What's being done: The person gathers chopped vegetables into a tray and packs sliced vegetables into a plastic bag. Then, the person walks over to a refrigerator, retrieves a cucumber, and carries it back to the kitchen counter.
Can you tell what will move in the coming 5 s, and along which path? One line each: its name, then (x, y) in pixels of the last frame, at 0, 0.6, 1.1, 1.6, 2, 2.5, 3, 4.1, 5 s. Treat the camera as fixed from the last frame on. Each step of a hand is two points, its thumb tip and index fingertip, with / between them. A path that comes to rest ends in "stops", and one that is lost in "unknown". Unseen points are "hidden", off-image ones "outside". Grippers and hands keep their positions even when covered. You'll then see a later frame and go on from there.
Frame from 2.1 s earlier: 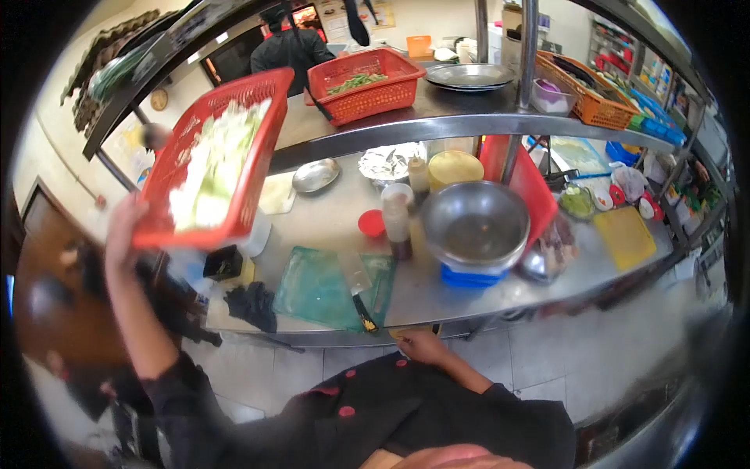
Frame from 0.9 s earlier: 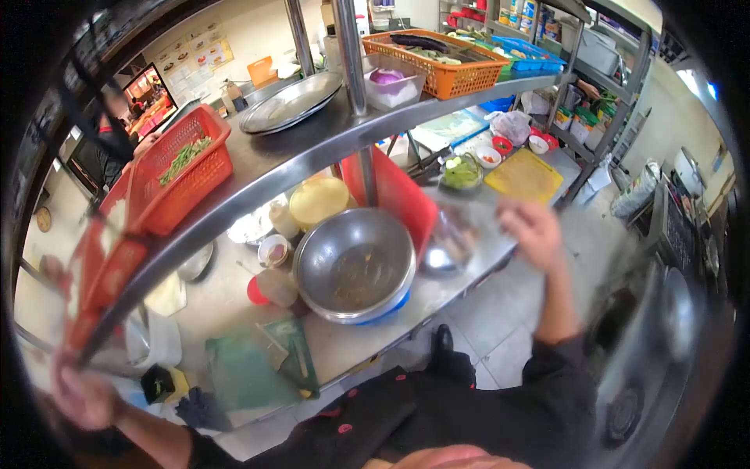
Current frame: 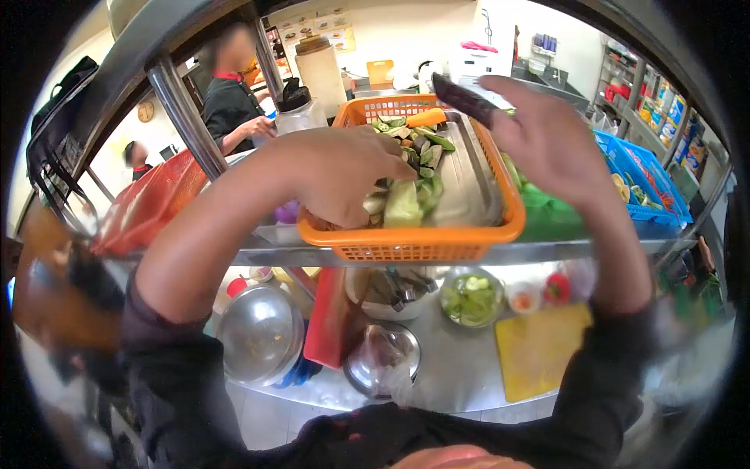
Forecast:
long purple eggplant: (471, 103) (669, 190) (618, 142) (585, 149) stops
small napa cabbage head: (404, 202) (422, 104) (430, 111) (346, 75) (349, 84) (360, 90) (428, 114) (350, 187) (366, 151)
dark orange carrot piece: hidden hidden hidden (390, 147) (390, 150) (418, 75) (637, 175) (470, 183) (470, 183)
light orange carrot piece: (425, 118) (425, 118) (425, 118) (425, 118) (425, 118) (425, 118) hidden (476, 130) (491, 137)
left hand: (368, 201)/(400, 172) (409, 114)/(406, 108) (440, 98)/(426, 101) (363, 34)/(349, 6) (348, 104)/(334, 68) (371, 99)/(367, 69) (432, 135)/(433, 115) (395, 171)/(368, 166) (399, 140)/(380, 141)
right hand: (501, 119)/(492, 96) (681, 236)/(682, 218) (642, 169)/(639, 155) (578, 118)/(574, 103) (397, 161)/(413, 141) (442, 93)/(461, 80) (648, 208)/(653, 160) (475, 202)/(471, 158) (483, 210)/(477, 159)

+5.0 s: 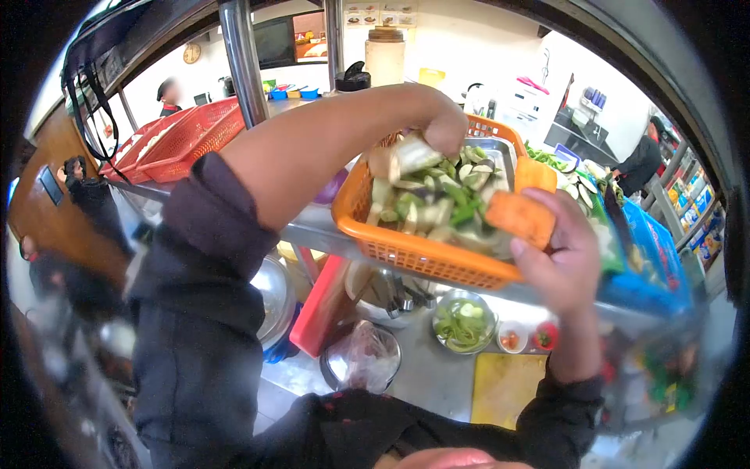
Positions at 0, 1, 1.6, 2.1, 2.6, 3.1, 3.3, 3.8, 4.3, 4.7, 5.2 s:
small napa cabbage head: (412, 154) (198, 393) (398, 440) (432, 427) (507, 382) (505, 363) (503, 368) (487, 378) (481, 391) (488, 387) (485, 385)
dark orange carrot piece: (520, 218) (593, 319) (419, 438) (473, 408) (511, 382) (537, 360) (534, 361) (513, 371) (497, 378) (501, 376) (505, 374)
light orange carrot piece: (536, 177) (586, 210) hidden hidden hidden hidden hidden hidden hidden hidden hidden
left hand: (449, 153)/(429, 149) outside/(357, 390) (413, 455)/(428, 450) (346, 436)/(349, 413) (436, 414)/(436, 409) (446, 400)/(442, 399) (441, 404)/(439, 401) (437, 406)/(436, 404) (384, 362)/(382, 354) (246, 170)/(236, 157) (440, 266)/(442, 231)
right hand: (517, 246)/(526, 196) (559, 341)/(583, 269) (412, 436)/(407, 415) (440, 439)/(431, 428) (523, 387)/(516, 379) (534, 365)/(533, 354) (530, 367)/(529, 358) (510, 375)/(508, 367) (496, 382)/(491, 378) (505, 377)/(501, 375) (504, 379)/(501, 374)

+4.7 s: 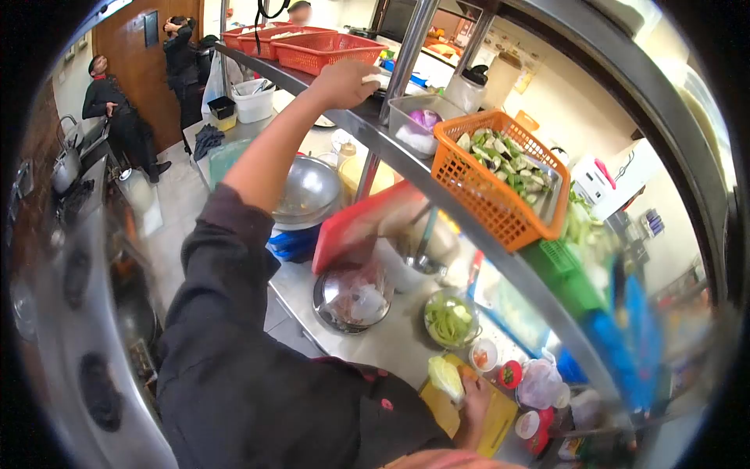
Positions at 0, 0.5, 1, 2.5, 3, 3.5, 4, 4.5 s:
orange basket with tray of sliced vegetables: (502, 176) (502, 176) (520, 185) (445, 418) (439, 397) (446, 388) stops
small napa cabbage head: (445, 379) (443, 376) (446, 385) (498, 464) outside (494, 429) stops
dark orange carrot piece: (463, 369) (467, 371) (471, 382) hidden outside (524, 438) (506, 434) (508, 433)
light orange carrot piece: hidden hidden hidden hidden hidden (538, 440) (520, 431) (516, 428)
left hand: (375, 80)/(370, 70) (485, 184)/(497, 158) (472, 205)/(475, 178) (387, 451)/(395, 449) (390, 436)/(389, 433) (315, 403)/(312, 393) (235, 452)/(231, 450) (250, 422)/(243, 421)
right hand: (467, 374)/(463, 372) (464, 376)/(463, 372) (469, 386)/(467, 380) (518, 468)/(511, 460) outside (519, 438)/(531, 435) (501, 437)/(514, 430) (503, 440)/(513, 432)

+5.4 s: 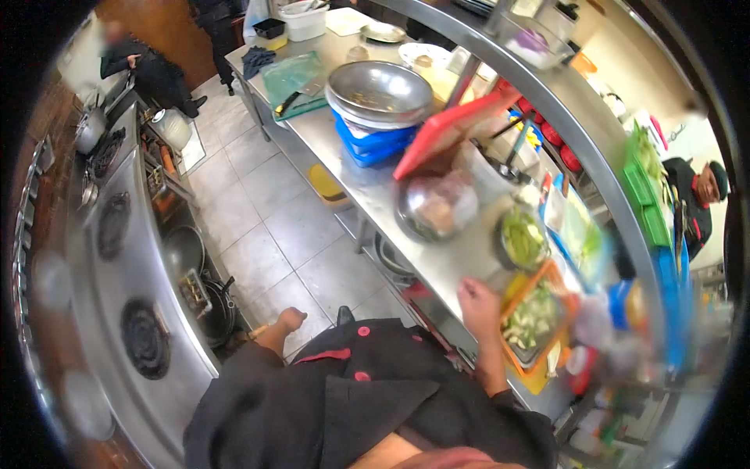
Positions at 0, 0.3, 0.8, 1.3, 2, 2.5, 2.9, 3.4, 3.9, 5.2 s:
clear plastic bag: hidden hidden hidden hidden hidden hidden hidden (336, 15) (379, 254) (518, 281)
left hand: (307, 314)/(300, 321) (300, 308)/(295, 315) (325, 52)/(324, 48) (463, 83)/(463, 80) (464, 69)/(463, 69) (438, 25)/(448, 29) outside outside (362, 328)/(366, 324) (528, 277)/(524, 275)
right hand: (461, 288)/(463, 282) (448, 245)/(445, 234) (437, 110)/(433, 107) (470, 229)/(466, 231) (450, 246)/(451, 247) (444, 254)/(443, 252) (442, 239)/(443, 238) (417, 230)/(417, 219) (405, 282)/(402, 272) (547, 316)/(547, 316)

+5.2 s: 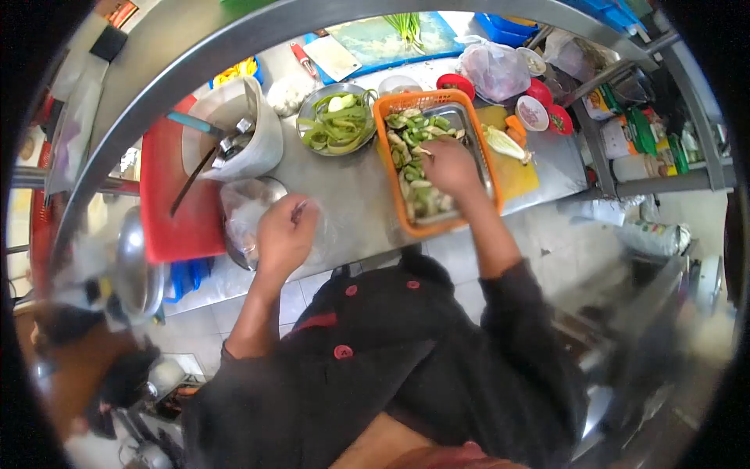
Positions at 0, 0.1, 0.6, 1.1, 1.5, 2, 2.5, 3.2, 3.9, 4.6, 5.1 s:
clear plastic bag: (307, 229) (318, 224) (315, 216) (317, 204) (331, 195) (318, 197) (350, 190) (342, 199) (349, 200) stops
eggplant slices: hidden hidden hidden hidden (441, 168) (313, 173) (350, 204) (352, 204) hidden hidden hidden
eggplant slices: hidden hidden hidden hidden hidden hidden hidden (458, 148) (364, 183) hidden hidden
left hand: (309, 206)/(307, 209) (312, 201)/(307, 203) (307, 190)/(303, 196) (308, 178)/(304, 180) (322, 168)/(315, 168) (322, 166)/(324, 159) (325, 173)/(325, 179) (317, 184)/(318, 188) (335, 176)/(334, 178) (329, 183)/(327, 187) (327, 181)/(325, 188)
right hand: (425, 158)/(428, 154) (424, 149)/(428, 148) (462, 132)/(454, 121) (465, 141)/(464, 139) (442, 140)/(424, 131) (331, 185)/(315, 172) (413, 149)/(410, 146) (461, 156)/(461, 151) (362, 196)/(360, 176) (425, 203)/(425, 194) (450, 177)/(453, 176)

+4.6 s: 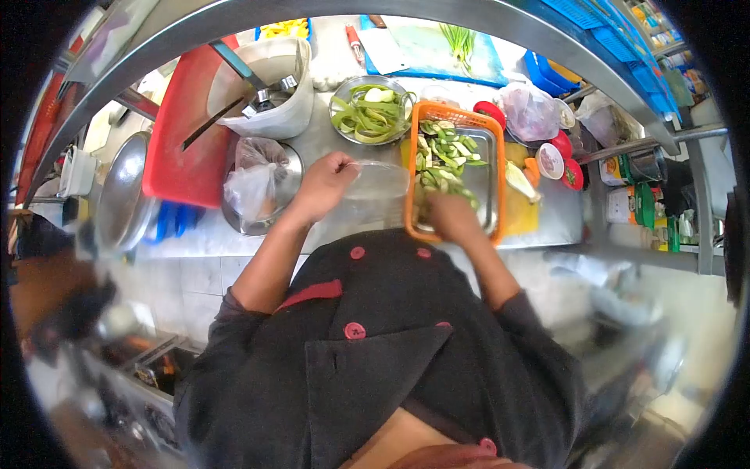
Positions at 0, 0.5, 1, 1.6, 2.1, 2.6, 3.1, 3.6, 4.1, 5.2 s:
right hand: (436, 214)/(437, 205) (468, 196)/(470, 196) (444, 210)/(451, 199) (446, 211)/(454, 204) (453, 209)/(462, 200) (394, 185)/(388, 167) (377, 179)/(372, 169) (444, 174)/(449, 156) (442, 165)/(449, 154) (424, 172)/(426, 160)

